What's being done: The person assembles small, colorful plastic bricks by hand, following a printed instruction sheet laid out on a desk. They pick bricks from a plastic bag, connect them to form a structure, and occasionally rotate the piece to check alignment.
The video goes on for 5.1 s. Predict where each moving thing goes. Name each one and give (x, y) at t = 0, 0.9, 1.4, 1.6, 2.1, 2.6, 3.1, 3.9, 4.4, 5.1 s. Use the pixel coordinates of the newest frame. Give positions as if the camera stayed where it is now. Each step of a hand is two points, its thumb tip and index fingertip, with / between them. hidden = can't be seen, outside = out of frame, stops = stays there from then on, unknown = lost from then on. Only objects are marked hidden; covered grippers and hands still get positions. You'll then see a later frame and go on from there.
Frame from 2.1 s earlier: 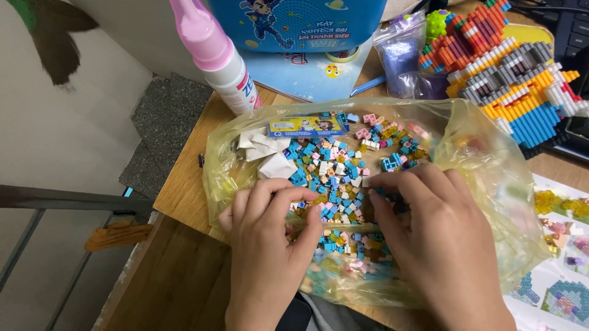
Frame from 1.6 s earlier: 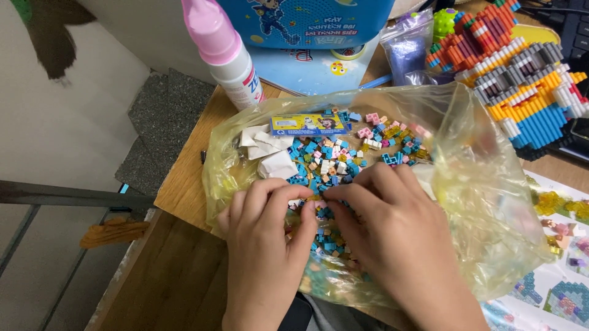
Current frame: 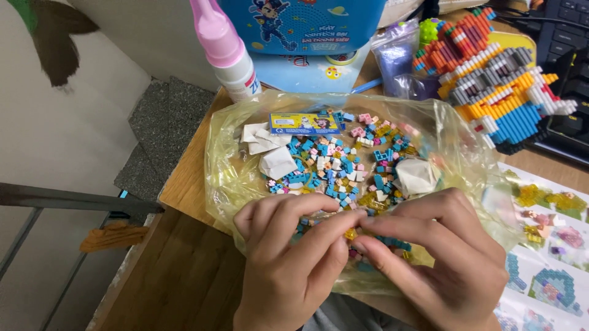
small translucent yellow brick: (351, 234) (487, 283) (533, 300) (533, 302) (535, 303) (569, 318) outside outside outside outside
small translucent yellow brick: hidden hidden hidden hidden (396, 264) (497, 324) (562, 326) outside stops
left hand: (341, 227)/(359, 215) (341, 194)/(353, 180) (351, 185)/(347, 181) (351, 189)/(349, 184) (392, 261)/(389, 249) (500, 327)/(476, 306) (545, 309)/outside outside outside outside

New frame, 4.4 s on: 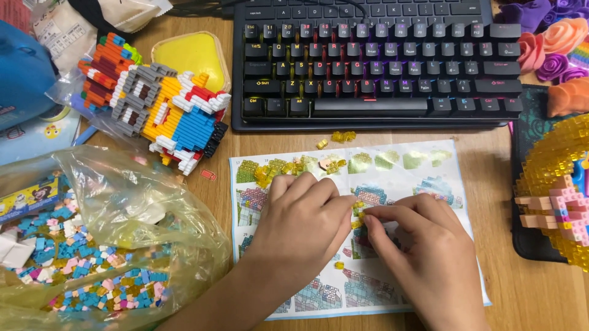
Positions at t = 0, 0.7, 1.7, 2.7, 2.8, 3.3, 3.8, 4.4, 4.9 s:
small translucent yellow brick: (362, 216) (362, 215) (362, 208) (361, 203) (361, 202) (383, 199) (379, 192) stops
translucent yellow brick piece: (358, 204) (358, 206) (359, 205) (357, 203) (357, 199) (367, 192) stops
left hand: (352, 207)/(350, 205) (351, 210)/(347, 206) (355, 206)/(342, 219) (352, 213)/(340, 218) (355, 211)/(347, 212) (368, 209)/(372, 184) (369, 206)/(371, 182) stops
right hand: (370, 221)/(371, 212) (364, 223)/(369, 212) (368, 212)/(372, 206) (366, 209)/(374, 208) (366, 206)/(372, 205) (388, 195)/(393, 197) (386, 188)/(392, 189) stops

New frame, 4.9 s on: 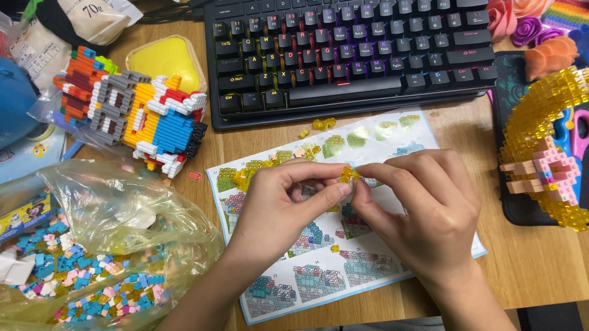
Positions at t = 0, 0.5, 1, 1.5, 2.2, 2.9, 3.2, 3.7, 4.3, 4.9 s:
small translucent yellow brick: (354, 174) (357, 174) (357, 174) (355, 174) (349, 178) (354, 192) (349, 187) (344, 190) (344, 192) (354, 196)
translucent yellow brick piece: (346, 175) (348, 174) (346, 174) (346, 175) (342, 176) (350, 190) (347, 185) (343, 188) (340, 191) (350, 194)
left hand: (346, 187)/(346, 168) (347, 187)/(347, 170) (347, 190)/(346, 169) (346, 188)/(345, 168) (344, 188)/(343, 172) (348, 198)/(353, 186) (343, 192)/(350, 180) (340, 193)/(343, 184) (342, 200)/(347, 184) (348, 204)/(355, 196)
right hand: (359, 170)/(365, 169) (360, 169)/(366, 170) (362, 170)/(367, 170) (360, 172)/(365, 171) (353, 175)/(362, 172) (369, 197)/(369, 183) (390, 226)/(385, 209) (332, 216)/(343, 214) (362, 229)/(372, 212) (372, 209)/(375, 205)

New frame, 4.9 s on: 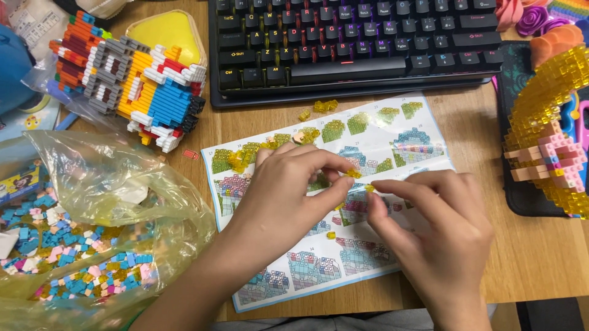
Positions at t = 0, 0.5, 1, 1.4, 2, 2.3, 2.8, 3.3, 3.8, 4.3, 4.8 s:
small translucent yellow brick: (356, 174) (369, 182) (369, 183) (365, 184) (351, 182) (351, 182) (349, 189) stops
translucent yellow brick piece: (352, 172) (362, 179) (363, 179) (361, 180) (343, 185) (343, 185) (342, 187) stops
tiny translucent yellow brick: (370, 188) (378, 187) (376, 187) (370, 188) (358, 187) (358, 187) (355, 192) (354, 195) stops
small translucent yellow brick: (339, 206) hidden hidden hidden (336, 205) (339, 206) (347, 201) (351, 202) stops
left hand: (349, 182)/(356, 175) (362, 190)/(366, 181) (363, 191)/(366, 183) (359, 191)/(364, 179) (340, 214)/(331, 202) (343, 207)/(334, 206) (343, 206)/(335, 202) (343, 209)/(331, 209) (342, 206)/(327, 208) (323, 193)/(320, 213) (316, 182)/(318, 216)
right hand: (374, 189)/(377, 184) (383, 186)/(390, 180) (382, 187)/(387, 181) (376, 186)/(380, 181) (372, 203)/(367, 167) (366, 205)/(362, 168) (362, 212)/(359, 186) (357, 208)/(361, 184) (357, 208)/(360, 187) (358, 207)/(360, 187) (363, 206)/(361, 194)

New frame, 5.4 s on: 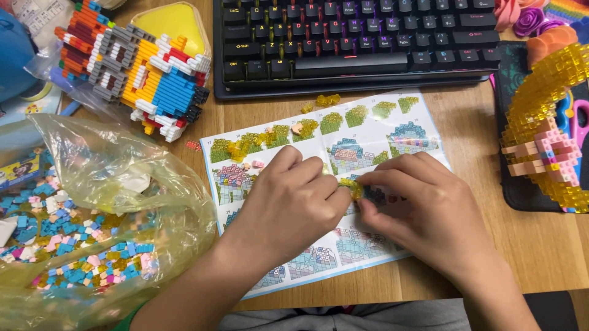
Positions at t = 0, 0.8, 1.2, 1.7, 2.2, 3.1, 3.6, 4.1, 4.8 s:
small translucent yellow brick: (330, 227) (330, 227) (330, 227) (330, 227) (330, 227) (330, 227) (330, 227) (335, 222) (351, 231)
translucent yellow brick piece: (345, 182) (343, 183) (345, 189) (348, 197) stops
small translucent yellow brick: (356, 195) (354, 195) (358, 207) stops
left hand: (326, 175)/(322, 207) (326, 174)/(320, 208) (348, 199)/(339, 185) (279, 156)/(288, 143) (213, 133)/(224, 129) (251, 200)/(248, 165) (325, 244)/(325, 227) (335, 231)/(336, 219) (358, 239)/(370, 227)
right hand: (364, 201)/(361, 183) (366, 203)/(362, 176) (364, 212)/(360, 195) (362, 203)/(362, 193) (354, 230)/(351, 180) (365, 228)/(359, 183) (375, 222)/(370, 182) (374, 221)/(373, 191) (377, 238)/(366, 225)

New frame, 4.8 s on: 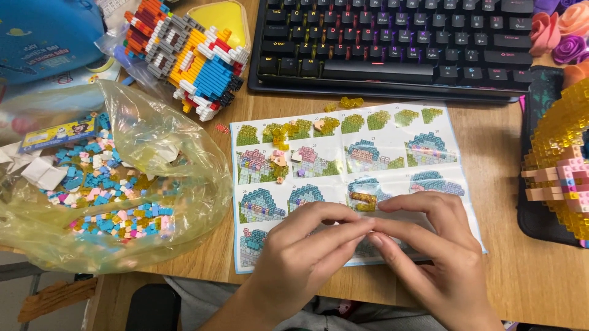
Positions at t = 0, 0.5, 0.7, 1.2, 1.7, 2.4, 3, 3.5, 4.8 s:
small translucent yellow brick: (353, 226) (365, 234) (365, 236) (367, 237) (362, 234) (354, 225) (356, 215) (359, 217) hidden
left hand: (357, 231)/(370, 219) (362, 236)/(362, 209) (361, 237)/(358, 208) (356, 239)/(353, 206) (359, 239)/(353, 199) (347, 229)/(350, 214) (352, 217)/(352, 213) (350, 218)/(352, 216) (312, 261)/(316, 247)
right hand: (377, 234)/(369, 221) (375, 237)/(364, 222) (374, 239)/(368, 222) (368, 239)/(376, 231) (365, 238)/(370, 229) (359, 232)/(364, 218) (372, 218)/(371, 194) (369, 225)/(366, 196) (362, 218)/(356, 193)

